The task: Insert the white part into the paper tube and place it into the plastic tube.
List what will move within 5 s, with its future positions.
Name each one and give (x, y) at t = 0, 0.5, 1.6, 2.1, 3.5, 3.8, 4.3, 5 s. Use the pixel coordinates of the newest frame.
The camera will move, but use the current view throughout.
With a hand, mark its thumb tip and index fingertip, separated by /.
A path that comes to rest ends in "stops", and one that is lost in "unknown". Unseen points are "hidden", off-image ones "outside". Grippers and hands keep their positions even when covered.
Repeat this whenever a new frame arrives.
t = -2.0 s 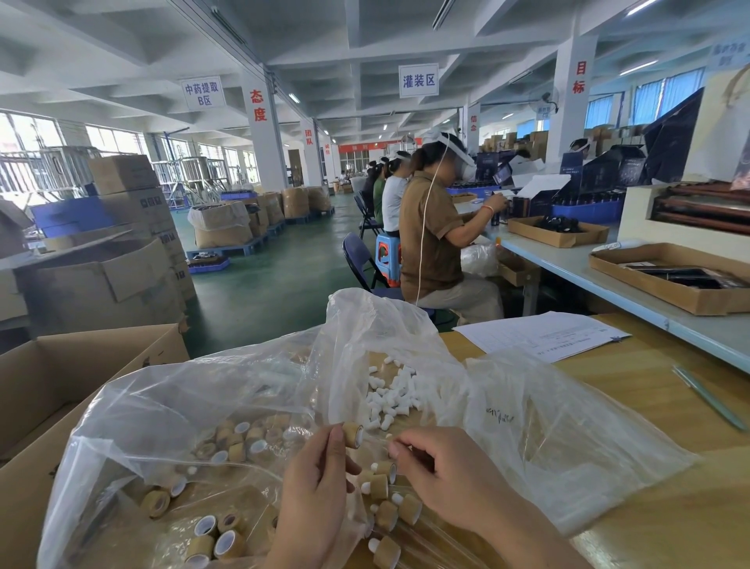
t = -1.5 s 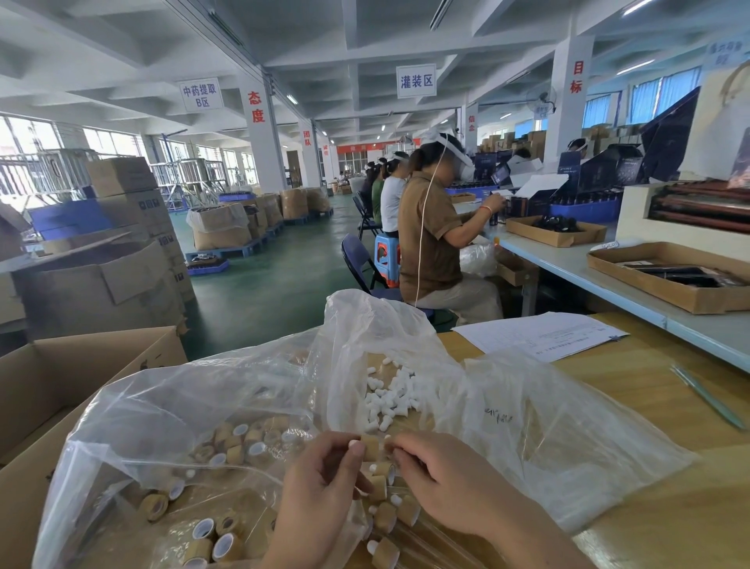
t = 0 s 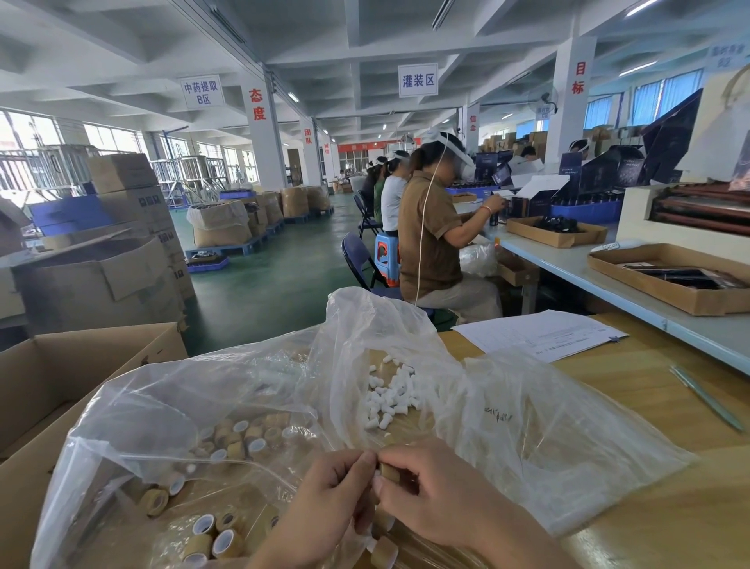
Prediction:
dropper with tan collar and white bulb: (390, 473) (386, 465) hidden hidden (371, 456) (377, 458) stops
left hand: (372, 450)/(367, 496) (374, 438)/(375, 489) (369, 438)/(372, 487) (381, 441)/(385, 491) (352, 438)/(349, 475) (275, 434)/(280, 454) (269, 472)/(256, 425) (260, 477)/(250, 427)
right hand: (375, 478)/(400, 498) (370, 470)/(377, 484) (366, 454)/(359, 465) (367, 462)/(371, 493) (397, 440)/(426, 472) (409, 436)/(426, 466) (517, 384)/(511, 379) (531, 396)/(532, 385)

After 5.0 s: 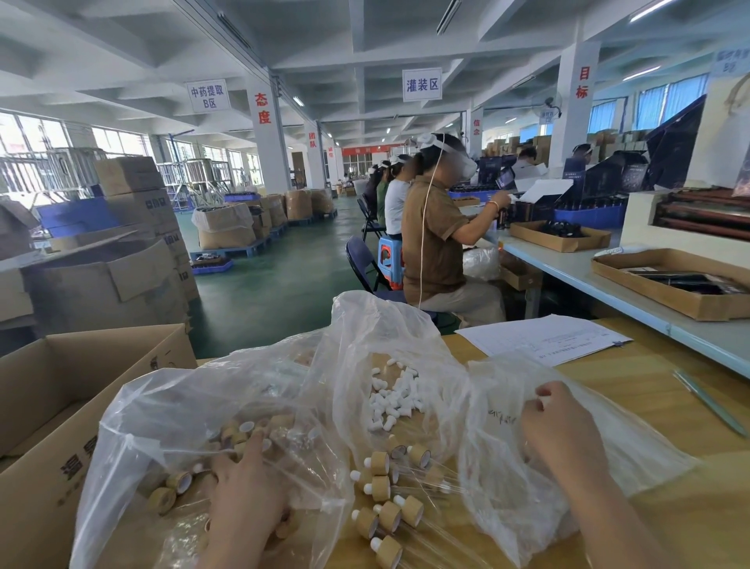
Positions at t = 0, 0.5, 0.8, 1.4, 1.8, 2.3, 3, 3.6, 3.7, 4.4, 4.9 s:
tan tube collar with white lining: hidden hidden (278, 469) (274, 458) (302, 453) hidden hidden hidden hidden hidden hidden
clear glass pipette: hidden (496, 359) hidden hidden hidden (405, 432) (392, 435) (382, 441) (381, 443) (381, 457) (374, 457)
white rubber bulb: hidden hidden hidden hidden hidden (397, 441) (376, 447) (363, 440) (363, 442) (357, 450) (353, 448)
left hand: (266, 476)/(257, 427) (261, 436)/(267, 428) (258, 436)/(267, 424) (282, 439)/(282, 437) (300, 432)/(310, 433) (402, 462)/(394, 447) (366, 449)/(381, 459) (347, 441)/(373, 440) (353, 440)/(376, 442) (362, 443)/(371, 454) (356, 441)/(363, 458)
right hand: (535, 400)/(535, 388) (448, 371)/(475, 352) (444, 354)/(442, 390) (396, 405)/(393, 366) (379, 386)/(386, 390) (389, 417)/(392, 438) (395, 432)/(386, 430) (383, 446)/(374, 433) (384, 450)/(382, 441) (384, 452)/(389, 462) (380, 508)/(385, 486)

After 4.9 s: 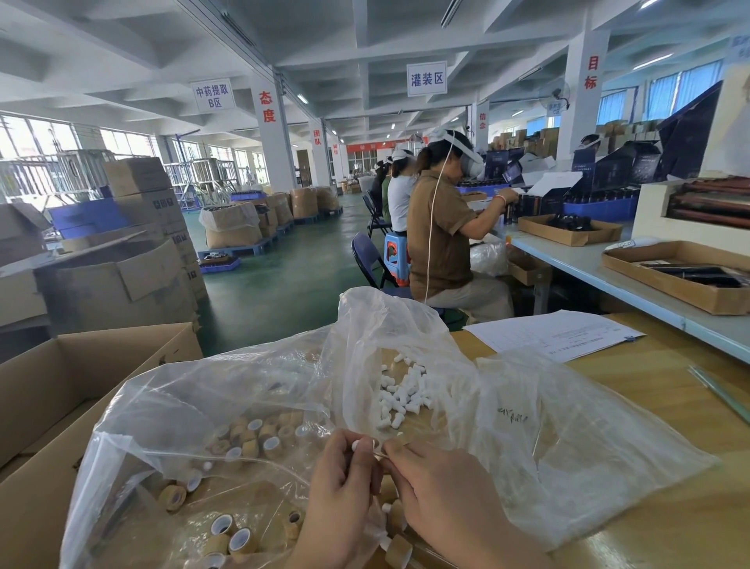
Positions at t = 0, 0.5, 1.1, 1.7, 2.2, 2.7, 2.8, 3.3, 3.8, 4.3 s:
tan tube collar with white lining: hidden hidden (345, 433) (332, 426) (354, 430) (358, 424) (359, 425) (392, 455) (390, 464) (400, 461)
clear glass pipette: (382, 455) (388, 454) (387, 439) (383, 444) (377, 454) (382, 440) (383, 442) hidden hidden hidden
white rubber bulb: (361, 446) (366, 445) (366, 428) (361, 434) (358, 446) (366, 431) (366, 431) (383, 447) hidden hidden
left hand: (363, 439)/(371, 455) (371, 437)/(377, 456) (327, 422)/(344, 412) (320, 415)/(332, 412) (341, 422)/(352, 408) (347, 425)/(354, 418) (352, 425)/(360, 416) (377, 438)/(393, 435) (385, 430)/(384, 475) (385, 443)/(379, 487)
right hand: (388, 506)/(393, 484) (379, 453)/(395, 471) (392, 449)/(386, 448) (390, 454)/(385, 455) (380, 459)/(377, 467) (390, 448)/(385, 459) (389, 449)/(393, 468) (388, 464)/(375, 431) (372, 479)/(370, 449) (388, 465)/(380, 462)

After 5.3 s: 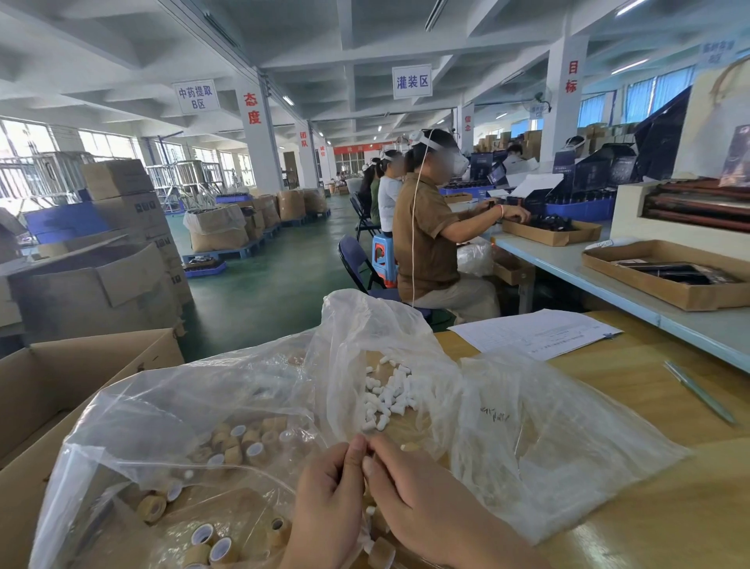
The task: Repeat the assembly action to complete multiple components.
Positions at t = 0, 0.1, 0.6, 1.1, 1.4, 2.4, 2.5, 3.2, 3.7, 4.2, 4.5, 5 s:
tan tube collar with white lining: hidden hidden hidden hidden (349, 458) (378, 433) (375, 449) (371, 463) stops
clear glass pipette: hidden hidden hidden hidden (377, 458) (406, 441) (404, 449) hidden hidden hidden hidden hidden
white rubber bulb: hidden hidden hidden hidden hidden (365, 428) (362, 449) (360, 461) (360, 461) (360, 461) hidden hidden
clear glass pipette: hidden hidden hidden hidden hidden hidden hidden hidden hidden (506, 386) (380, 438) (347, 407)
left hand: (359, 438)/(363, 487) (356, 438)/(359, 484) (356, 442)/(354, 491) (337, 432)/(334, 481) (336, 430)/(337, 474) (264, 437)/(272, 462) (259, 454)/(258, 477) (262, 473)/(253, 440) (248, 456)/(251, 431) (319, 428)/(333, 458) (382, 453)/(372, 479) (344, 439)/(362, 435)
right hand: (359, 457)/(355, 453) (357, 456)/(356, 457) (357, 458)/(372, 476) (373, 452)/(380, 470) (382, 448)/(420, 480) (409, 427)/(428, 459) (410, 428)/(420, 458) (505, 423)/(520, 415) (505, 432)/(516, 444) (498, 388)/(496, 385) (391, 434)/(371, 423) (400, 417)/(371, 393)

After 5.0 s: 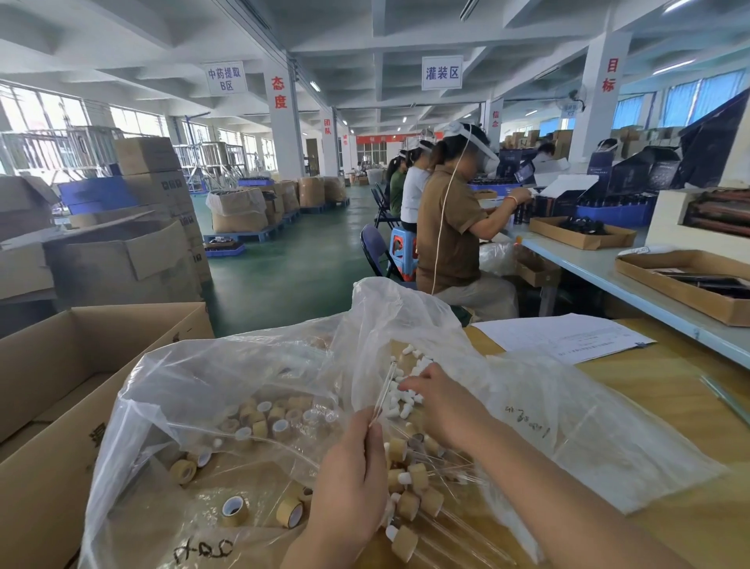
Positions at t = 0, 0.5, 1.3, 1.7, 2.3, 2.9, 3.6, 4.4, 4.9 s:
clear glass pipette: (382, 393) (387, 396) (399, 419) (418, 422) (421, 422) (420, 431) (422, 436) stops
white rubber bulb: hidden hidden (443, 399) (450, 402) (444, 400) (448, 411) (450, 415) (455, 414) (448, 425)
left hand: (378, 423)/(396, 422) (383, 427)/(391, 439) (397, 442)/(404, 447) (406, 449)/(421, 443) (403, 452)/(421, 428) (398, 455)/(414, 434) (395, 454)/(419, 465) stops
right hand: (426, 409)/(397, 382) (397, 415)/(395, 407) (442, 400)/(431, 396) (455, 391)/(447, 386) (449, 395)/(441, 394) (447, 405)/(436, 407) (449, 413)/(438, 411) (448, 414)/(436, 416) (445, 415)/(438, 428)

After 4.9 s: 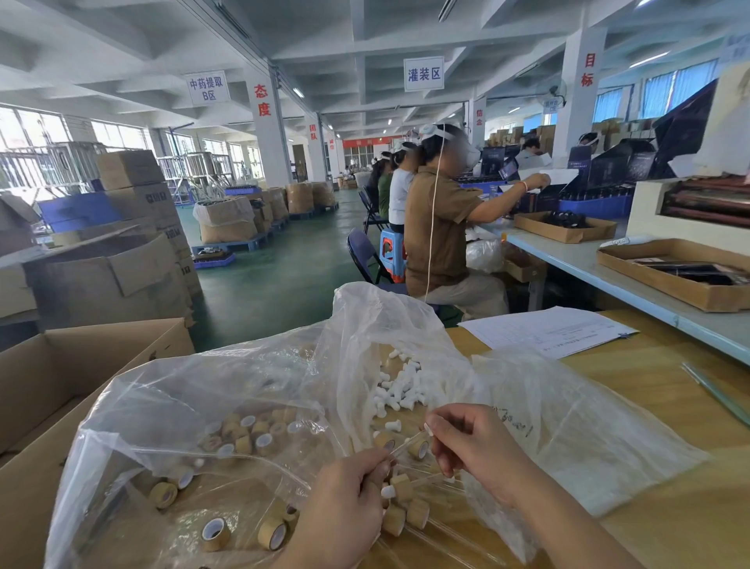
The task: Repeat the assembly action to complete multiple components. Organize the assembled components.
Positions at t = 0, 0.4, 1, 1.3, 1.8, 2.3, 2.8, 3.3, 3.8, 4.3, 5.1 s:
clear glass pipette: (405, 445) (360, 404) (351, 402) (361, 398) (398, 418) (398, 426) (400, 440) hidden hidden hidden hidden
white rubber bulb: (430, 428) (369, 366) (354, 360) (370, 358) (422, 392) (421, 404) hidden hidden hidden hidden hidden
tan tube collar with white lining: hidden hidden (358, 480) (399, 412) (437, 385) (426, 400) (407, 422) (387, 445) (393, 463) stops
left hand: (379, 459)/(401, 472) (349, 434)/(368, 448) (358, 428)/(374, 435) (360, 429)/(380, 425) (375, 451)/(395, 436) (375, 450)/(398, 440) (383, 451)/(390, 432) (436, 498)/(408, 413) (420, 472)/(408, 437) (409, 471)/(401, 466) (412, 463)/(404, 472)
right hand: (426, 419)/(420, 432) (405, 416)/(406, 390) (346, 497)/(343, 452) (389, 422)/(386, 407) (444, 381)/(432, 370) (429, 399)/(414, 372) (420, 411)/(435, 441) (393, 431)/(407, 462) (388, 431)/(399, 464) (393, 425)/(419, 465) (391, 429)/(420, 467)

